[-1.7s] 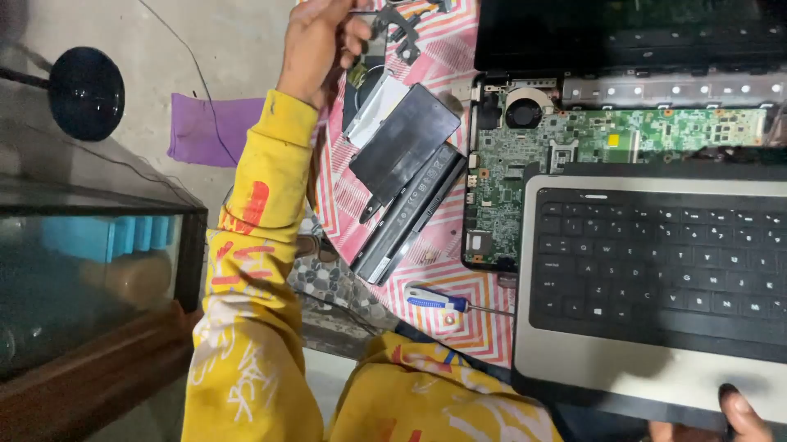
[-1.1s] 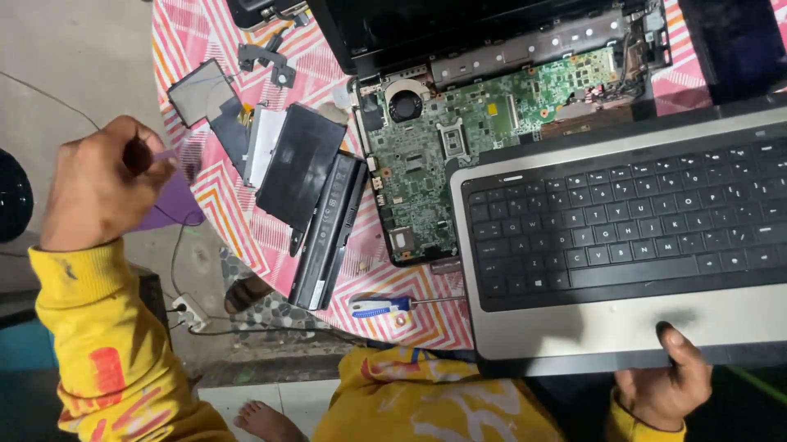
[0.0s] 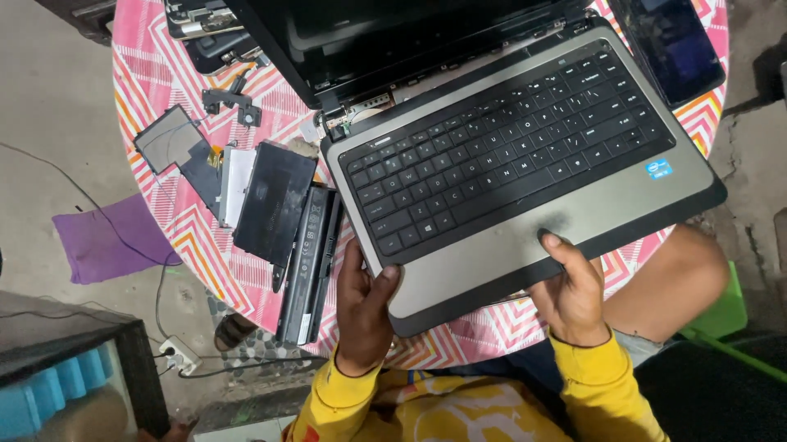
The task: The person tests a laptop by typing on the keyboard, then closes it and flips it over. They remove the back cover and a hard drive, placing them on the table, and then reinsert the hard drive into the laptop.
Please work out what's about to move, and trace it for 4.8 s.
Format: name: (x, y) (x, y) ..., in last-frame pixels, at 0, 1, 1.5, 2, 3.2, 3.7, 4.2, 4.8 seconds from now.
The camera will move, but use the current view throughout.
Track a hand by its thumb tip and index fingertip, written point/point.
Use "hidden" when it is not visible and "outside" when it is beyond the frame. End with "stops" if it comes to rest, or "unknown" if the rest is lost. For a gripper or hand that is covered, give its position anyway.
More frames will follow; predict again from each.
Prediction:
silver and black keyboard panel: (516, 172) (488, 156) (500, 155) (499, 153) (490, 141) (483, 125) (477, 133) (470, 135)
left hand: (392, 265)/(382, 220) (361, 236)/(333, 190) (366, 257)/(322, 212) (400, 298)/(374, 222) (419, 189)/(380, 121) (429, 169)/(379, 117) (554, 92)/(562, 31) (558, 93)/(558, 32)
right hand: (551, 244)/(541, 240) (680, 236)/(650, 218) (675, 202)/(659, 203) (634, 208)/(618, 230) (557, 85)/(592, 14) (554, 83)/(585, 27) (573, 64)/(587, 24) (600, 83)/(611, 52)

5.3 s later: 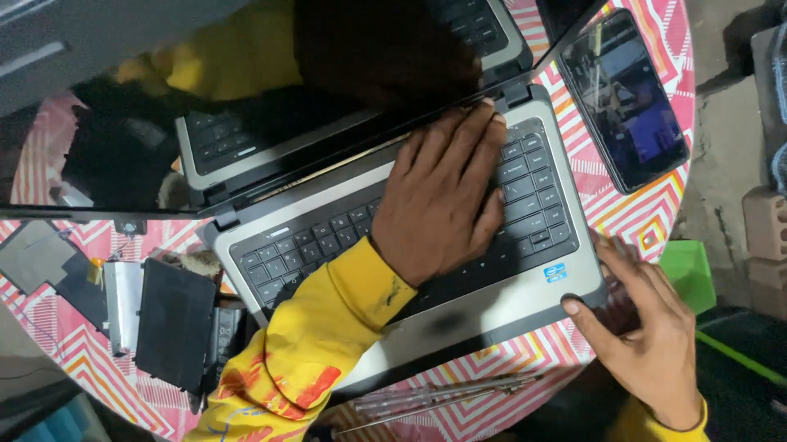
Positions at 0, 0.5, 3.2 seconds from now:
silver and black keyboard panel: (406, 243) (407, 250) (427, 269)
gray HP laptop: (375, 172) (375, 172) (393, 181)
left hand: (502, 193)/(501, 125) (512, 200)/(495, 131) outside/(206, 394)
right hand: (572, 305)/(601, 244) (592, 323)/(594, 263) (638, 219)/(615, 167)

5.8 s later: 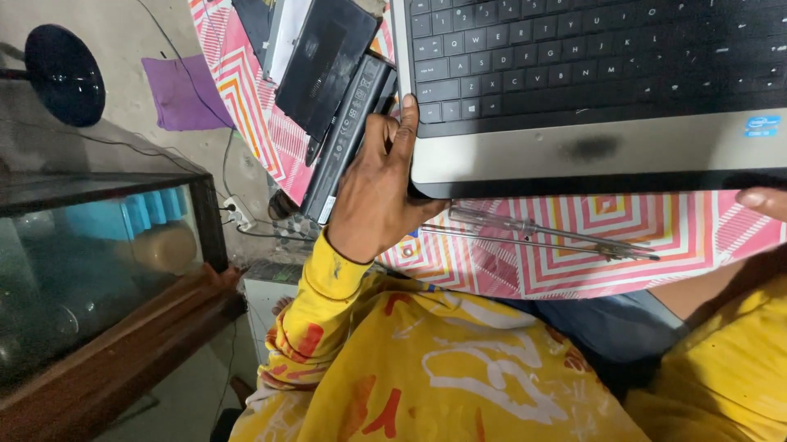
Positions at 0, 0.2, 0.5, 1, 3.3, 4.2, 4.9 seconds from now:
silver and black keyboard panel: (596, 80) (598, 82) (615, 66) (602, 52) (594, 77) (607, 136) (637, 136)
gray HP laptop: (590, 43) (593, 39) (618, 7) outside outside (611, 112) (638, 102)
left hand: (446, 203)/(408, 96) (462, 198)/(413, 98) (449, 165)/(421, 95) (452, 171)/(420, 101) (502, 77)/outside (437, 235)/(464, 192) (447, 212)/(468, 181)

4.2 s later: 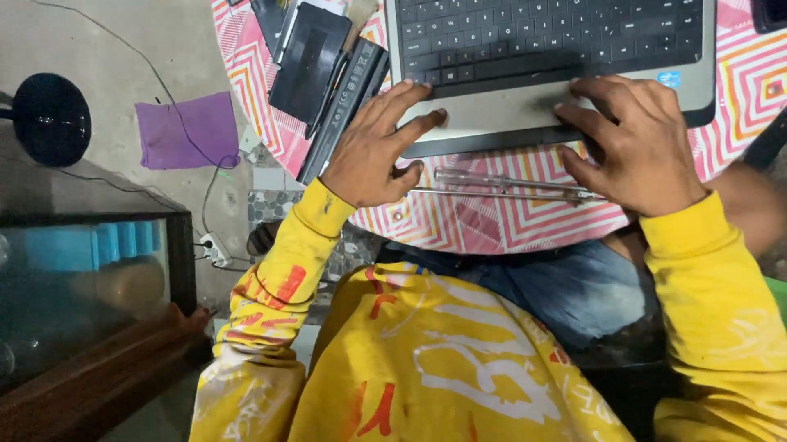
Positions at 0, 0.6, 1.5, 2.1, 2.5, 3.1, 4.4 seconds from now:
silver and black keyboard panel: (547, 55) (567, 42) outside outside outside outside (556, 4)
gray HP laptop: (547, 34) (563, 12) outside outside outside outside outside
left hand: (420, 163)/(442, 118) (428, 145)/(445, 104) (411, 120)/(440, 69) (434, 124)/(454, 77) (434, 122)/(450, 81) (414, 94)/(448, 70) (384, 55)/(385, 57)
right hand: (563, 146)/(562, 108) (571, 132)/(576, 108) (558, 97)/(579, 54) outside outside (783, 52)/(707, 70) (778, 3)/outside

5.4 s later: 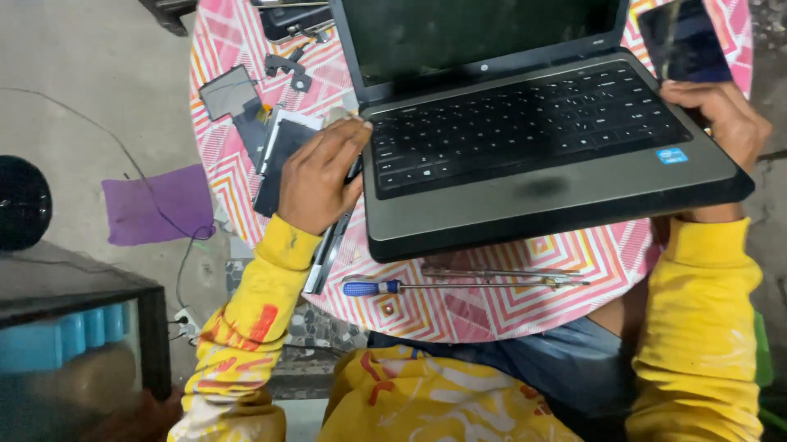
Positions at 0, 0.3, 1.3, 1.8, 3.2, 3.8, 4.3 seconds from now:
silver and black keyboard panel: (535, 145) (541, 144) (536, 145) (528, 154) (514, 165) stops
left hand: (361, 167)/(370, 133) (355, 163)/(382, 127) (373, 144)/(374, 114) (364, 144)/(373, 116) (364, 181)/(385, 116) (467, 151)/(450, 103) (477, 143)/(453, 100)
right hand: (673, 97)/(665, 93) (659, 108)/(653, 73) (639, 77)/(629, 59) (644, 77)/(638, 53) (636, 235)/(659, 187) (632, 242)/(637, 186) (513, 116)/(525, 67)

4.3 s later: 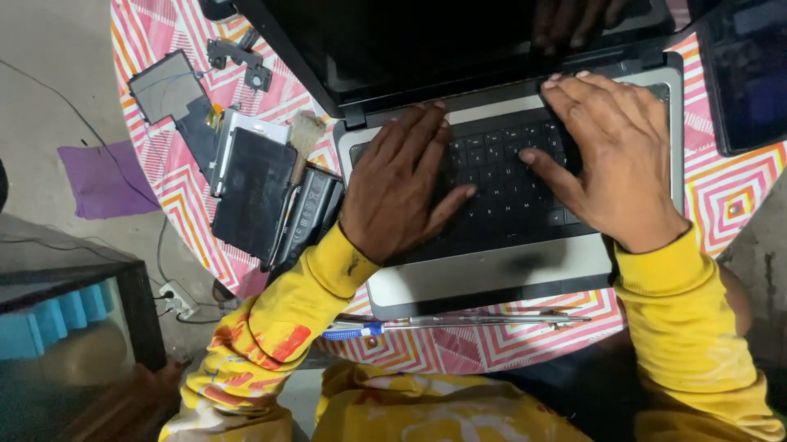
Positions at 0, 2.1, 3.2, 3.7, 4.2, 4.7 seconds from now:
gray HP laptop: (504, 117) (513, 141) (520, 202) (527, 191) (546, 187) (545, 174)
left hand: (477, 187)/(449, 127) (502, 175)/(479, 121) (383, 316)/(361, 274) (364, 252)/(321, 202) (399, 239)/(381, 170) (403, 273)/(376, 196)
right hand: (524, 149)/(545, 87) (637, 51)/outside (562, 307)/(580, 270) (635, 191)/(698, 150) (689, 181)/(726, 149) (709, 247)/(724, 208)

